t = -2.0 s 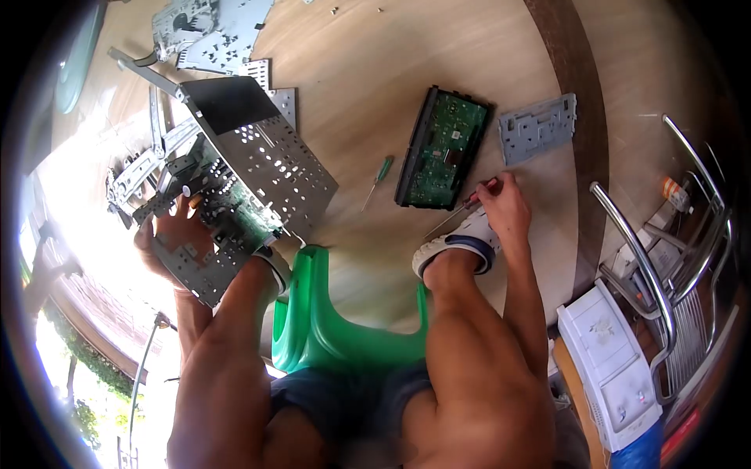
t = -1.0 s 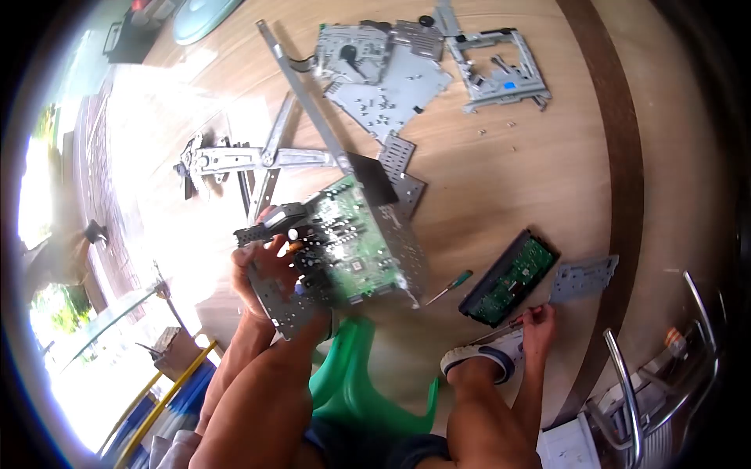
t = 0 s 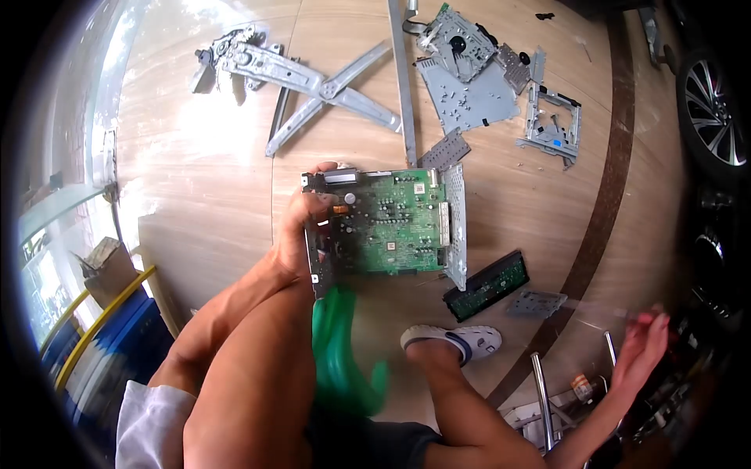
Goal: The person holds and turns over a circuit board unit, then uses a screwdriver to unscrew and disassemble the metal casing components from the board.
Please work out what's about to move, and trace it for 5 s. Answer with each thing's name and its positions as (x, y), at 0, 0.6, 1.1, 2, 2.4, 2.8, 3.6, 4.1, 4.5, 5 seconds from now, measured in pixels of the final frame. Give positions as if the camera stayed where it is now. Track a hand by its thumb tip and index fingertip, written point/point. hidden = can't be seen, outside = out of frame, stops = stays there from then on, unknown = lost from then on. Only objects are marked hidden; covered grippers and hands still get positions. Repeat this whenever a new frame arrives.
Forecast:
green circuit board in metal chassis: (385, 225) (389, 223) (385, 218) (385, 217) (384, 218) (386, 216) (405, 225) (443, 231) (447, 225) (436, 227)
red-handled screwdriver: (629, 315) (538, 135) (518, 117) (509, 109) (508, 109) (506, 108) (574, 140) (633, 240) (622, 249) (588, 238)
small silver screw: hidden hidden hidden hidden hidden (464, 105) (504, 118) (539, 179) (514, 199) (497, 201)
left hand: (325, 196)/(343, 164) (335, 196)/(339, 170) (334, 193)/(338, 171) (331, 191)/(340, 168) (330, 198)/(339, 170) (337, 196)/(344, 173) (362, 199)/(365, 175) (407, 195)/(415, 179) (408, 189)/(414, 170) (392, 194)/(400, 172)
right hand: (663, 318)/(656, 305) (565, 140)/(565, 136) (542, 117)/(546, 113) (531, 107)/(534, 103) (526, 107)/(533, 103) (523, 105)/(531, 101) (607, 148)/(603, 143) (665, 273)/(654, 242) (668, 285)/(655, 245) (639, 264)/(636, 233)

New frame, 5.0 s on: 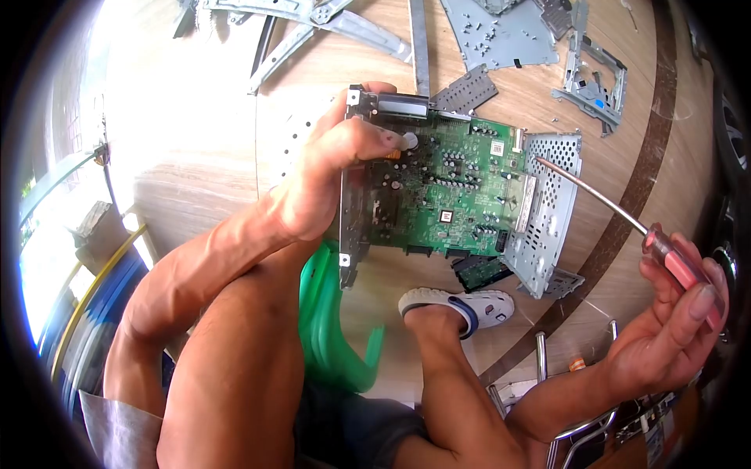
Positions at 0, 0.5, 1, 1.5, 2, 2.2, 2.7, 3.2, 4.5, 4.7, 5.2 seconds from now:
green circuit board in metal chassis: (447, 185) (445, 182) (435, 180) (429, 176) stops
red-handled screwdriver: (652, 238) (624, 207) (605, 187) (587, 174) (581, 168) (579, 167) (579, 165) (577, 163) (570, 160) stops
small silver screw: (537, 158) (528, 157) (509, 150) (498, 144) (496, 143) (495, 142) (494, 141) (494, 142) stops
left hand: (382, 132)/(401, 105) (384, 128)/(401, 107) (376, 127)/(393, 112) stops
right hand: (708, 298)/(707, 249) (684, 243)/(683, 213) (660, 202)/(667, 188) (631, 182)/(654, 173) (620, 174)/(643, 168) (619, 171)/(641, 163) (622, 168)/(642, 165) (618, 165)/(639, 162) (608, 157)/(628, 154) (608, 157)/(629, 153) (608, 169)/(630, 155)

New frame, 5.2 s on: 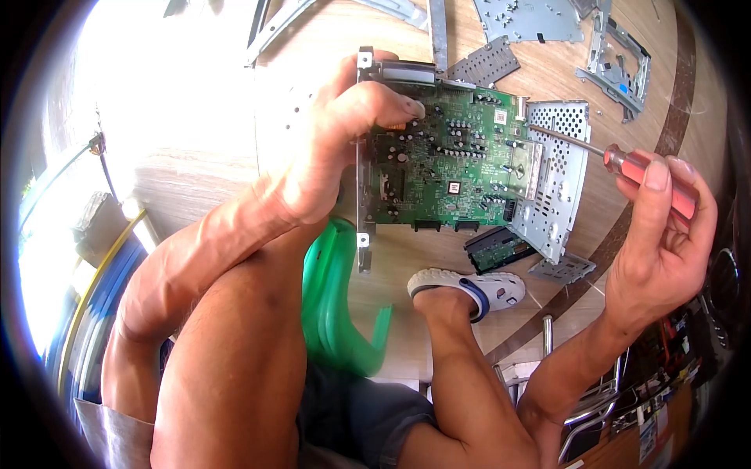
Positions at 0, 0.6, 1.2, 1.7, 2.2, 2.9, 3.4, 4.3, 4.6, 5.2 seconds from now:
green circuit board in metal chassis: (453, 156) (456, 157) (457, 156) (473, 166) (486, 173) (474, 169) (493, 177) stops
red-handled screwdriver: (611, 156) (604, 165) (612, 169) (662, 213) (671, 253) (645, 256) (625, 275) (634, 264) (632, 257) (622, 253)
small silver screw: (529, 127) (531, 136) (536, 136) (556, 144) (577, 177) (544, 195) (497, 219) (499, 201) (493, 182) (492, 164)
left hand: (396, 92)/(405, 80) (401, 95)/(415, 83) (398, 93)/(415, 82) (425, 128)/(432, 93) (437, 162)/(430, 115) (417, 179)/(414, 116) (494, 179)/(486, 191) (501, 182)/(503, 201) (491, 162)/(493, 189) (480, 148)/(484, 177)
right hand: (653, 166)/(673, 153) (650, 184)/(667, 156) (659, 188)/(676, 162) (713, 266)/(721, 223) (709, 299)/(717, 262) (688, 288)/(694, 255) (672, 302)/(673, 266) (684, 297)/(687, 255) (679, 297)/(685, 258) (672, 301)/(682, 261)

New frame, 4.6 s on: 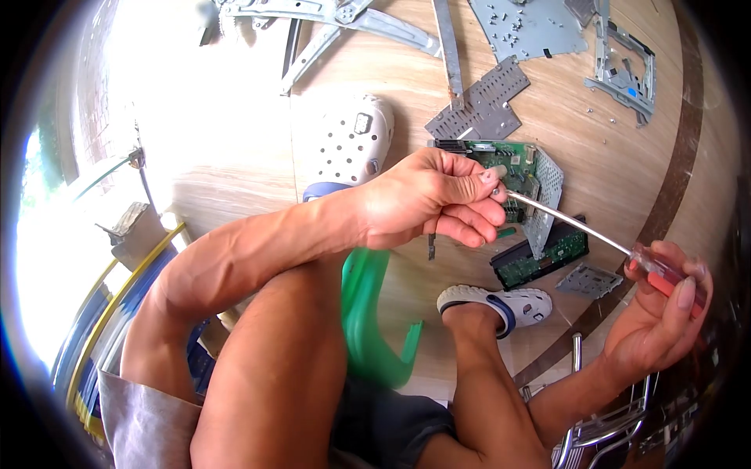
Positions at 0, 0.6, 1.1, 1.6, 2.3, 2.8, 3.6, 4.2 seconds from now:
red-handled screwdriver: (637, 254) (623, 250) (619, 249) (619, 251) (624, 253) (623, 259) (659, 243) (690, 272)
small silver screw: (499, 192) (492, 176) (495, 175) (495, 173) (501, 176) (503, 177) hidden hidden
left hand: (494, 175)/(500, 199) (484, 162)/(491, 189) (487, 158)/(494, 188) (487, 158)/(494, 184) (494, 159)/(499, 188) (496, 160)/(501, 187) (517, 128)/(516, 177) (523, 82)/(532, 145)
right hand: (686, 291)/(692, 250) (676, 293)/(686, 252) (671, 294)/(685, 252) (671, 300)/(689, 256) (677, 307)/(691, 254) (676, 314)/(694, 259) (693, 287)/(686, 249) (727, 318)/(707, 257)

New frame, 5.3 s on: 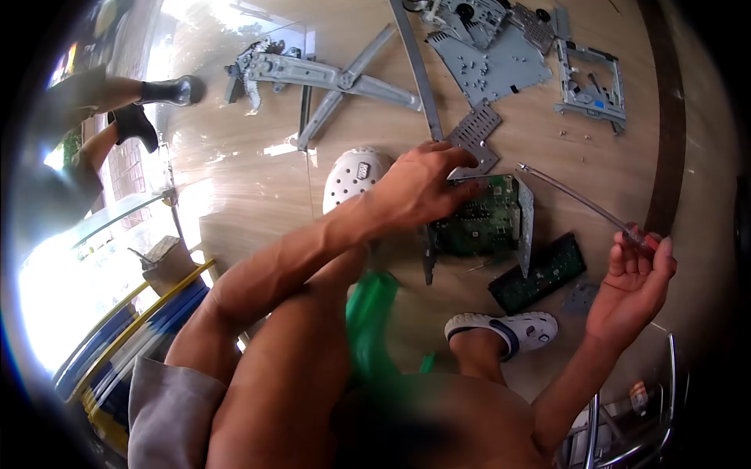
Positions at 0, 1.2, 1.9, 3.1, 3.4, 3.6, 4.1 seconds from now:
green circuit board in metal chassis: (475, 219) (477, 226) (480, 233) (476, 252) (506, 247) (543, 253) outside
red-handled screwdriver: (632, 236) (650, 273) hidden (652, 267) (693, 311) hidden hidden
small silver screw: (520, 165) (569, 206) hidden (564, 203) (611, 216) (699, 293) hidden
left hand: (477, 190)/(470, 157) (495, 208)/(492, 182) (496, 232)/(487, 201) (486, 239)/(486, 231) (508, 222)/(512, 216) (547, 214)/(552, 199) unknown
right hand: (667, 247)/(648, 233) (677, 287)/(663, 274) unknown

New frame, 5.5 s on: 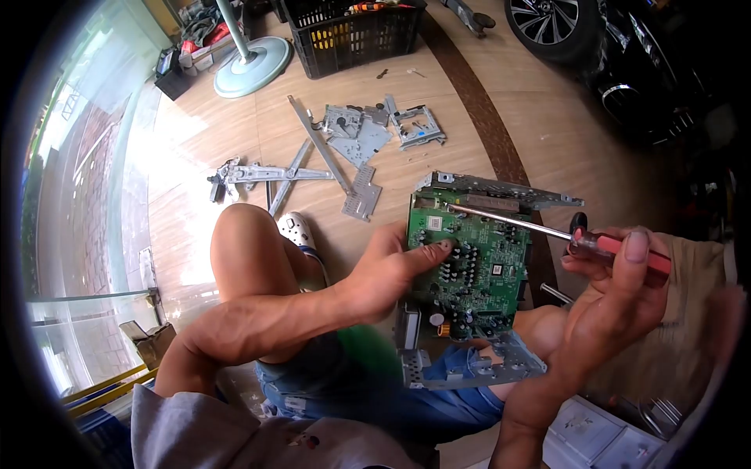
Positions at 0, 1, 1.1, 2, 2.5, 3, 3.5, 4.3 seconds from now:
green circuit board in metal chassis: (469, 272) (464, 272) (463, 272) (461, 272) (458, 272) (456, 273) (454, 276) (459, 285)
red-handled screwdriver: (578, 240) (555, 227) (553, 227) (542, 222) (531, 221) (523, 220) (512, 224) (529, 229)
small silver screw: (451, 206) (446, 199) (444, 200) (436, 199) (433, 196) (432, 200) (426, 202) (441, 208)
left hand: (450, 246)/(460, 239) (451, 250)/(461, 240) (450, 250)/(460, 240) (447, 249)/(456, 242) (446, 251)/(454, 241) (447, 252)/(456, 244) (446, 254)/(453, 248) (455, 263)/(462, 256)
right hand: (644, 233)/(626, 222) (613, 218)/(610, 206) (611, 218)/(609, 206) (593, 206)/(602, 206) (577, 217)/(594, 210) (555, 221)/(605, 194) (517, 234)/(609, 194) (523, 242)/(623, 204)

